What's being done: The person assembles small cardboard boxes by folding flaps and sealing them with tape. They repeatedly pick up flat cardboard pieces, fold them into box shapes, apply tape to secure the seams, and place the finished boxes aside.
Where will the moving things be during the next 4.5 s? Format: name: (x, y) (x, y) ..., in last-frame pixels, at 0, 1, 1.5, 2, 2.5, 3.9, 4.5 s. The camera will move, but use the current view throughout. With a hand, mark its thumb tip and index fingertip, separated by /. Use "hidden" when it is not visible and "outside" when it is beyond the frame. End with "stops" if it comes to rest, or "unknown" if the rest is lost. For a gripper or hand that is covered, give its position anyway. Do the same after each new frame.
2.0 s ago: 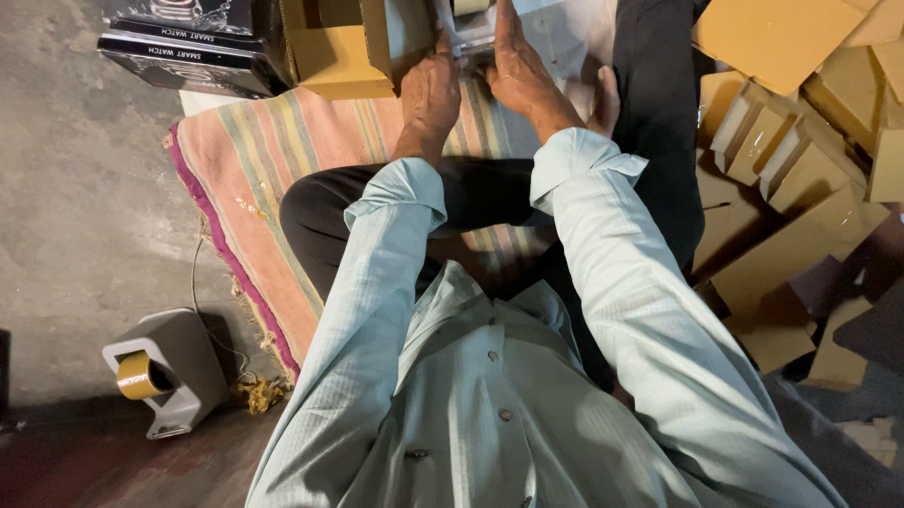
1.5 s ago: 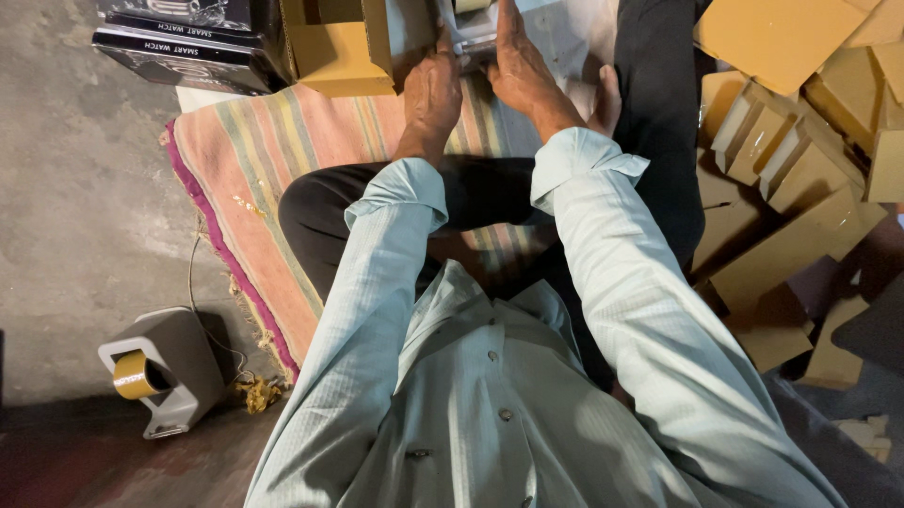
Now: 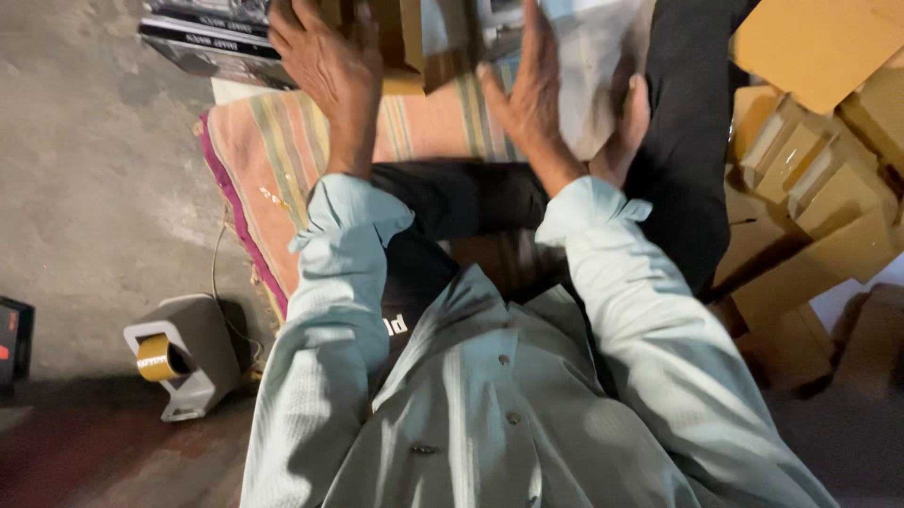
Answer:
small brown cardboard box: (384, 42) (469, 85) (503, 86) (501, 94) (515, 97) (506, 99) (534, 91)
left hand: (363, 24)/(310, 5) (445, 64)/(404, 17) (451, 74)/(422, 64) (458, 81)/(426, 63) (434, 21)/(425, 25) outside (417, 24)/(439, 25)
right hand: (485, 69)/(534, 5) (531, 93)/(539, 57) (563, 60)/(575, 16) (495, 91)/(526, 33) (514, 86)/(536, 46) (556, 76)/(553, 57) (585, 68)/(584, 55)

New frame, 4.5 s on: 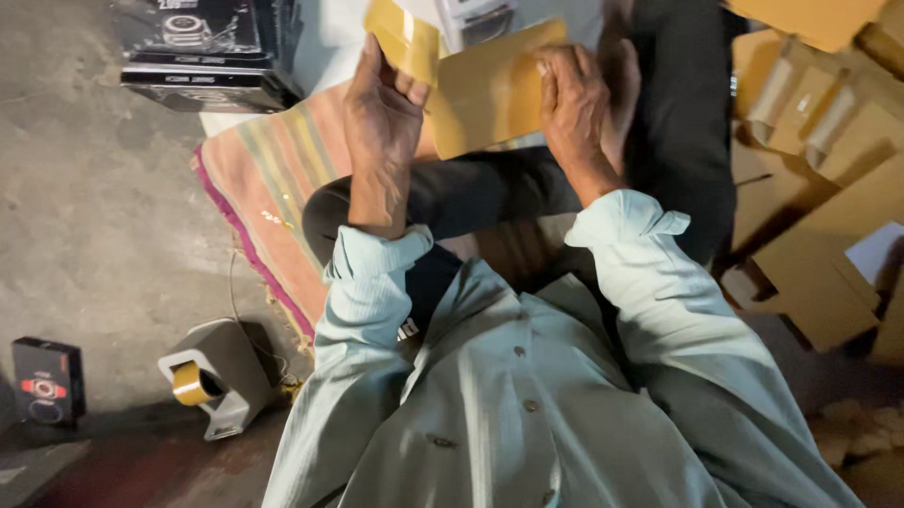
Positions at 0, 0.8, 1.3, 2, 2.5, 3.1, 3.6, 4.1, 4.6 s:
strip of yellow-brown tape: (403, 37) (401, 71) (472, 98) (461, 100) (453, 96) (470, 74) (499, 82) (506, 86) (511, 85)
left hand: (366, 47)/(388, 44) (405, 100)/(394, 88) (487, 108)/(477, 90) (524, 134)/(473, 93) (468, 115)/(458, 117) (472, 91)/(464, 80) (510, 108)/(511, 88) (512, 110)/(511, 92) (462, 122)/(462, 115)
right hand: (546, 62)/(542, 49) (538, 92)/(527, 76) (542, 67)/(520, 83) (530, 84)/(527, 80) (556, 70)/(549, 73) (531, 92)/(530, 78) (548, 88)/(546, 80) (535, 93)/(544, 83) (555, 72)/(559, 72)

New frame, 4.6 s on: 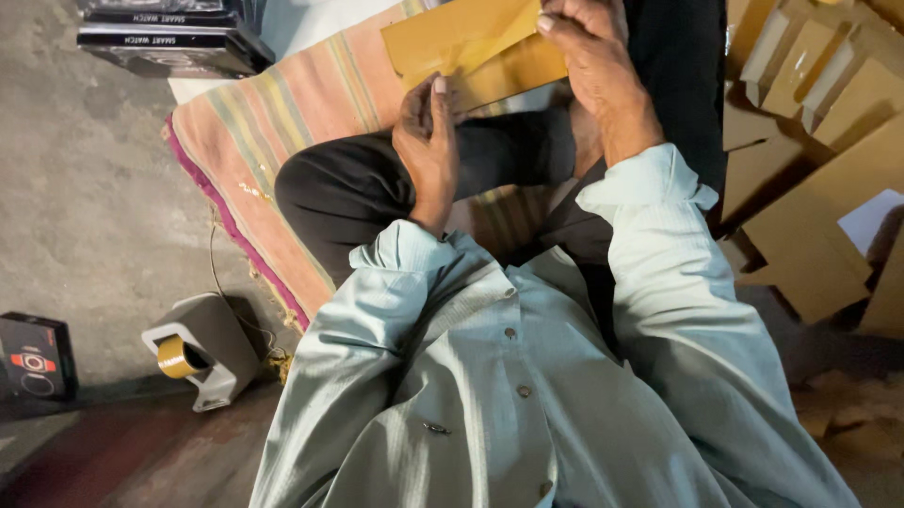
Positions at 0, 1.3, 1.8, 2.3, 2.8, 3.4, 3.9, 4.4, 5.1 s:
small brown cardboard box: (477, 56) (477, 56) (477, 56) (488, 57) (483, 41) (482, 29) (483, 45) (474, 39) (451, 66)
left hand: (439, 84)/(439, 76) (428, 43)/(415, 52) (431, 42)/(415, 49) (428, 41)/(407, 39) (414, 45)/(398, 24) outside (396, 6)/(379, 27) outside/(376, 14) (352, 43)/(357, 50)

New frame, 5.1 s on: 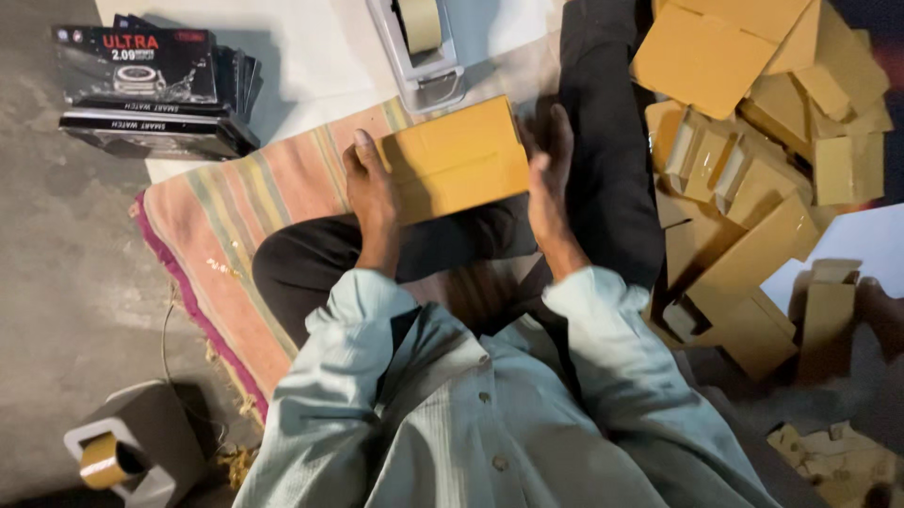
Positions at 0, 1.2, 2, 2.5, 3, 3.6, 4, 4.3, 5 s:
small brown cardboard box: (452, 159) (543, 102) hidden hidden hidden hidden hidden hidden hidden
small brown cardboard box: (718, 35) (718, 35) (718, 35) (718, 35) (718, 65) (649, 120) (449, 195) (445, 163) (455, 172)
left hand: (371, 137)/(372, 143) (469, 238)/(445, 230) (467, 230)/(447, 220) (426, 155)/(413, 142) (466, 203)/(452, 191) (400, 161)/(389, 129) (378, 167)/(361, 151) (410, 173)/(364, 145) (385, 151)/(377, 113)
right hand: (539, 163)/(538, 123) (556, 190)/(552, 176) unknown

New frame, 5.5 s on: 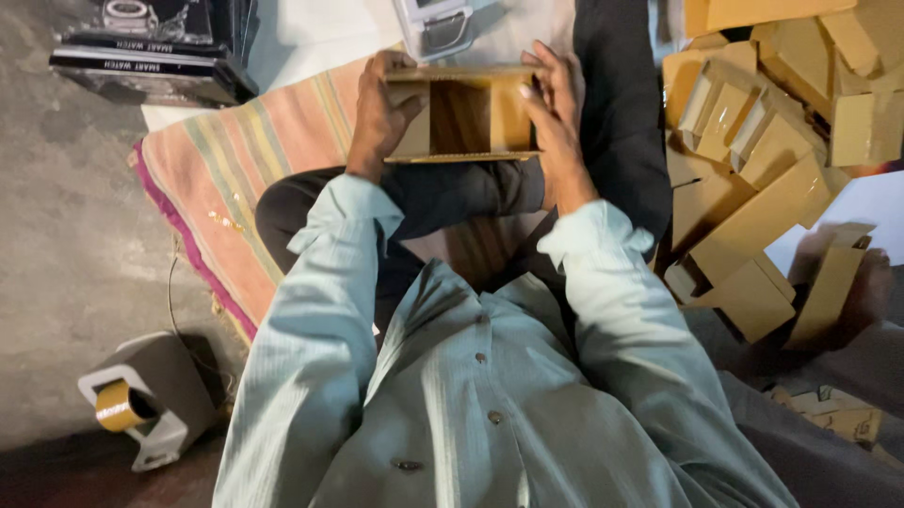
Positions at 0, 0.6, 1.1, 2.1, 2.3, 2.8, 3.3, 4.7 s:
small brown cardboard box: (463, 114) (459, 114) (463, 114) (438, 111) (433, 112) (425, 108) (428, 111) (439, 98)
left hand: (423, 89)/(400, 57) (396, 94)/(407, 80) (417, 94)/(385, 65) (481, 122)/(448, 40) (473, 140)/(446, 52) (460, 146)/(450, 33) (466, 138)/(453, 38) (428, 18)/outside
right hand: (519, 95)/(536, 50) (503, 108)/(524, 65) (507, 102)/(525, 61) unknown

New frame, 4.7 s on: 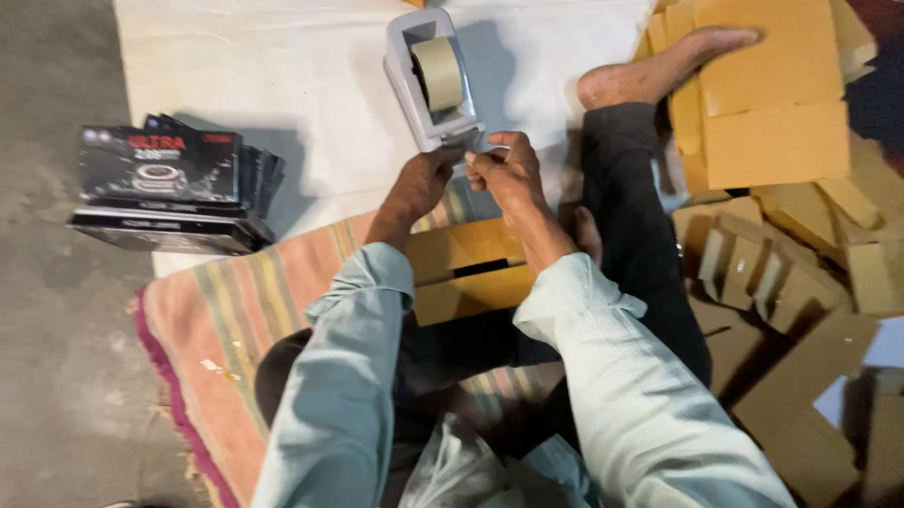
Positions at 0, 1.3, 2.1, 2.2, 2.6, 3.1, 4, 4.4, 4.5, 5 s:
strip of clear tape: (465, 152) (459, 156) (469, 191) (464, 167) (486, 229) (483, 264) (469, 255) (469, 264) hidden hidden
left hand: (450, 168)/(463, 151) (442, 154)/(455, 137) (462, 173)/(455, 180) (456, 164)/(456, 175) (460, 221)/(459, 204) (458, 269)/(450, 253) (450, 263)/(428, 246) (449, 261)/(412, 248) (453, 262)/(415, 247) (451, 227)/(423, 213)
right hand: (473, 155)/(493, 139) (474, 178)/(492, 166) (476, 191)/(493, 173) (479, 186)/(497, 161) (507, 231)/(512, 175) (503, 266)/(501, 219) (496, 248)/(511, 205) (522, 262)/(528, 235) (496, 291)/(490, 253) (464, 313)/(497, 250)

